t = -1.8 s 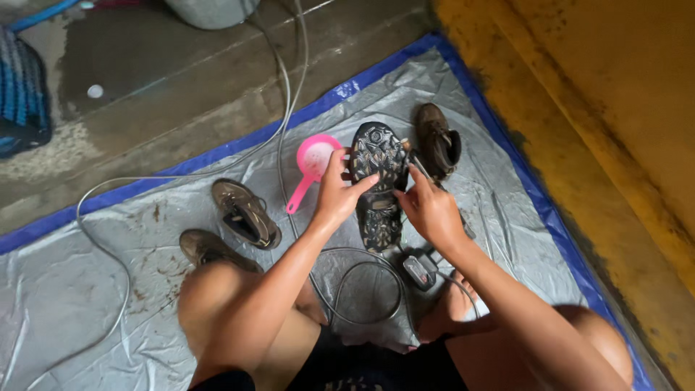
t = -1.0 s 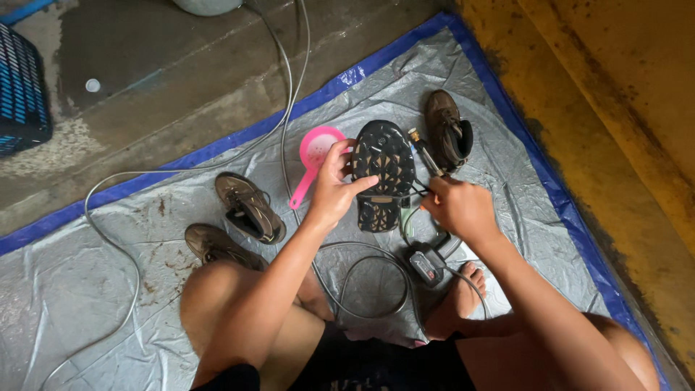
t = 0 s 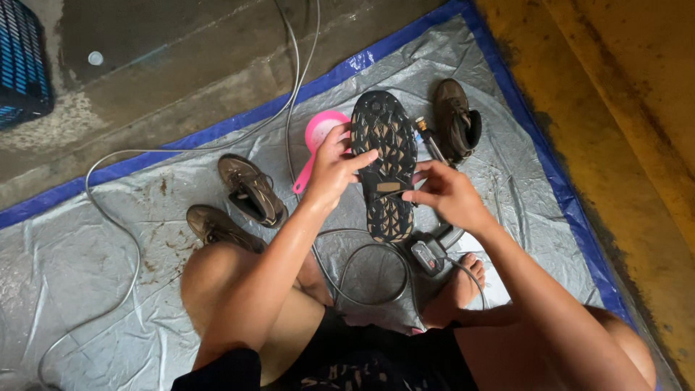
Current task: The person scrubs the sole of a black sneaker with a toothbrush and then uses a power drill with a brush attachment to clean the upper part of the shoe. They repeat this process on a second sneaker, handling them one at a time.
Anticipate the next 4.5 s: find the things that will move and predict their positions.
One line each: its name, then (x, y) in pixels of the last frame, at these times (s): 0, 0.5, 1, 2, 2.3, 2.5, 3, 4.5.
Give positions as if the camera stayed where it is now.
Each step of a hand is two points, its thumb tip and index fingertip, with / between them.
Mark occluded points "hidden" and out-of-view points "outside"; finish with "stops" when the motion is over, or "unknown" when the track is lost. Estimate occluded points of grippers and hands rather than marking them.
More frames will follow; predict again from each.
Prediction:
sneaker with black treaded sole: (386, 165) (383, 162) (386, 157) (399, 135) (399, 135) (388, 131) (377, 138) (387, 146)
blue scrub brush: (418, 136) (418, 136) (418, 136) (418, 136) (418, 136) (418, 136) (418, 136) (445, 154)
left hand: (380, 153)/(358, 123) (376, 147)/(356, 117) (381, 149)/(361, 115) (403, 190)/(368, 136) (402, 218)/(368, 147) (409, 215)/(359, 142) (393, 213)/(348, 149) (401, 214)/(356, 148)
right hand: (408, 199)/(411, 170) (408, 188)/(411, 158) (398, 195)/(402, 162) (399, 188)/(417, 159) (397, 189)/(422, 160) (387, 179)/(410, 154) (396, 165)/(398, 163) (423, 154)/(417, 127)

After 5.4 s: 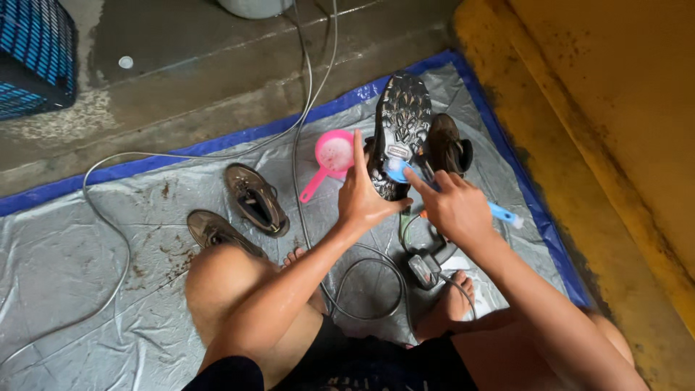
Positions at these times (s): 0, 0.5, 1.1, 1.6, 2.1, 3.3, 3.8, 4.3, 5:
sneaker with black treaded sole: (400, 135) (418, 134) (421, 138) (418, 141) (407, 127) (409, 130) (395, 124) (400, 129) (400, 134)
blue scrub brush: (451, 193) (437, 187) (443, 194) (444, 171) (453, 196) (445, 194) (451, 190) (445, 166) (435, 171)
left hand: (412, 204)/(355, 130) (412, 210)/(360, 136) (417, 211)/(369, 138) (423, 210)/(366, 132) (410, 202)/(373, 135) (412, 200)/(377, 139) (408, 192)/(366, 137) (414, 204)/(369, 144) (407, 207)/(368, 148)
right hand: (431, 195)/(408, 175) (413, 189)/(393, 167) (419, 193)/(400, 171) (440, 173)/(430, 154) (430, 191)/(416, 178) (421, 198)/(405, 166) (425, 184)/(416, 162) (411, 171)/(416, 151) (411, 175)/(421, 177)

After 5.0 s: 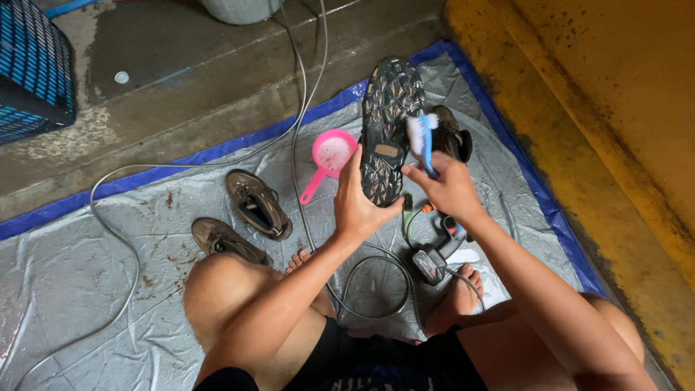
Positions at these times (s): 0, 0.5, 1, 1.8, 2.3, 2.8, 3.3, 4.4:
sneaker with black treaded sole: (390, 130) (402, 134) (393, 140) (383, 148) (376, 145) (375, 140) (379, 141) (386, 131)
blue scrub brush: (429, 165) (427, 179) (426, 188) (428, 194) (441, 187) (439, 192) (442, 190) (454, 176)
left hand: (403, 203)/(359, 146) (408, 206)/(351, 140) (406, 203)/(341, 141) (398, 207)/(345, 147) (392, 202)/(331, 145) (386, 205)/(328, 141) (391, 204)/(335, 138) (399, 201)/(335, 147)
right hand: (404, 171)/(415, 172) (404, 182)/(378, 159) (405, 190)/(381, 167) (403, 197)/(385, 175) (417, 191)/(398, 177) (417, 198)/(399, 193) (418, 197)/(401, 191) (429, 174)/(421, 162)

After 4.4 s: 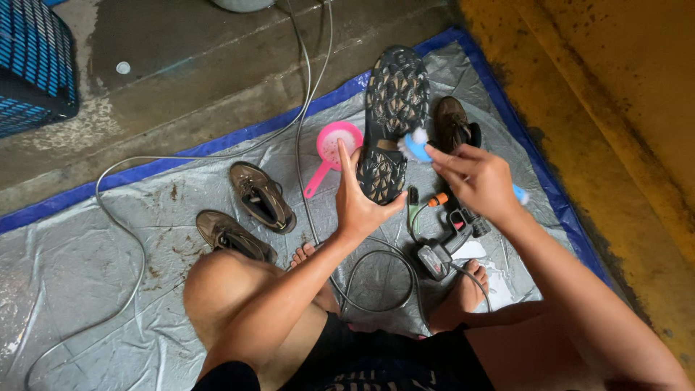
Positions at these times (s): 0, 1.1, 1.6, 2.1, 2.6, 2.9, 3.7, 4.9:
sneaker with black treaded sole: (392, 124) (396, 142) (377, 157) (383, 167) (390, 165) (378, 168) (372, 167) (378, 162)
blue scrub brush: (463, 171) (426, 190) (415, 202) (420, 204) (420, 195) (423, 219) (425, 209) (421, 191)
left hand: (405, 196)/(339, 140) (397, 208)/(353, 140) (394, 214)/(334, 168) (397, 223)/(339, 176) (397, 221)/(345, 174) (392, 220)/(337, 174) (390, 216)/(329, 173) (388, 221)/(359, 176)
right hand: (437, 168)/(428, 156) (405, 197)/(385, 166) (398, 207)/(380, 192) (394, 213)/(381, 195) (397, 200)/(382, 184) (399, 216)/(385, 202) (401, 205)/(397, 199) (381, 198)/(388, 193)

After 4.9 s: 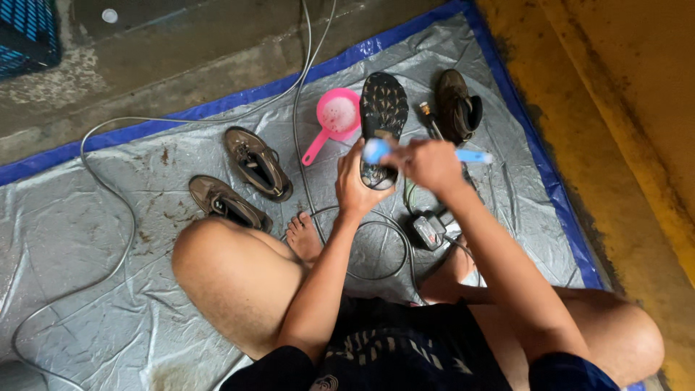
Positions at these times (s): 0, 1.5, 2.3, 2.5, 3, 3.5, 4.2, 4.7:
blue scrub brush: (427, 154) (421, 172) (457, 149) (455, 150) (448, 163) (437, 166) (455, 143) (459, 146)
left hand: (390, 186)/(363, 139) (389, 185)/(359, 140) (391, 178)/(358, 137) (396, 179)/(361, 137) (397, 181)/(361, 138) (393, 182)/(363, 138) (393, 176)/(371, 150) (396, 176)/(375, 152)
right hand: (386, 160)/(393, 157) (381, 185)/(384, 180) (422, 145)/(421, 137) (418, 153)/(416, 142) (400, 178)/(404, 172) (395, 183)/(394, 175) (416, 159)/(417, 151) (419, 160)/(421, 155)

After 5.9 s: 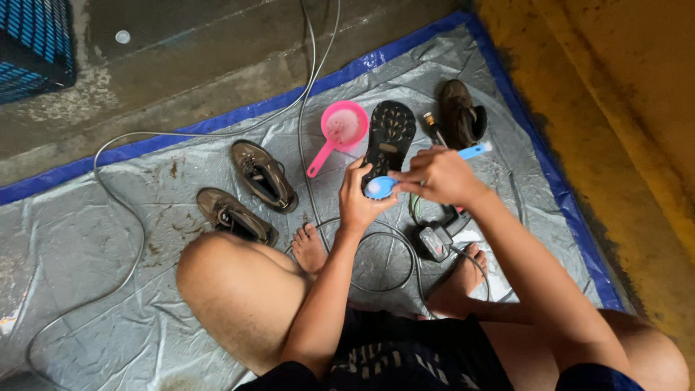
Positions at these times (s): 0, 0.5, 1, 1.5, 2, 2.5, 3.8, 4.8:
sneaker with black treaded sole: (389, 146) (387, 145) (393, 145) (384, 151) (386, 160) (402, 163) (393, 165) (369, 168)
blue scrub brush: (427, 168) (437, 168) (456, 146) (452, 149) (406, 186) (405, 180) stops
black cordless drill-style power washer: (462, 195) (462, 195) (462, 195) (462, 195) (462, 195) (462, 195) (453, 147) (445, 167)
left hand: (395, 190)/(372, 167) (392, 190)/(371, 167) (395, 191)/(375, 167) (390, 189)/(363, 158) (394, 188)/(372, 162) (406, 194)/(396, 167) (388, 196)/(380, 160) (365, 191)/(353, 157)
right hand: (391, 188)/(393, 182) (400, 188)/(401, 179) (422, 155)/(423, 148) (424, 140)/(428, 141) (403, 176)/(407, 171) (422, 192)/(431, 189) (440, 175)/(446, 170) (460, 189)/(481, 178)

